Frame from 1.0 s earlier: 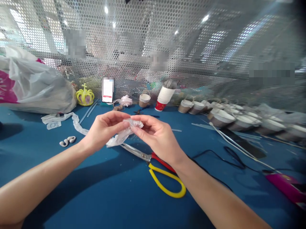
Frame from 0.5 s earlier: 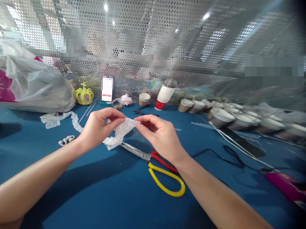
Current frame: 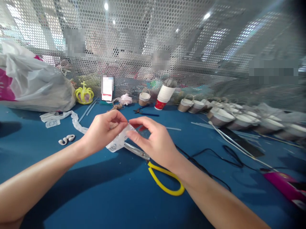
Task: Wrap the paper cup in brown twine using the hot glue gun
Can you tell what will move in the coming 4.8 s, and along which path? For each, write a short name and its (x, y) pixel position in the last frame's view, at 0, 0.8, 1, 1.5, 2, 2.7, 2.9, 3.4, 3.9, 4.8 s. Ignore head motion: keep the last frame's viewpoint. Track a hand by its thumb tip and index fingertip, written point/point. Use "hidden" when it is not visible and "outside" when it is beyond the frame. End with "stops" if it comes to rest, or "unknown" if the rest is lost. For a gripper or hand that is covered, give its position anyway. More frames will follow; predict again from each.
white lace ribbon: (120, 137) (126, 131) (126, 133) (124, 135) (124, 137) (124, 139) (123, 140) (121, 140) stops
left hand: (127, 123)/(125, 125) (129, 127)/(123, 129) (129, 131)/(126, 124) (129, 121)/(127, 125) (132, 127)/(126, 129) (132, 128)/(124, 134) (133, 128)/(124, 134) (132, 130)/(122, 134) (131, 130)/(121, 134) (133, 134)/(130, 137)
right hand: (128, 130)/(128, 124) (137, 120)/(138, 124) (135, 122)/(134, 125) (133, 124)/(132, 126) unknown

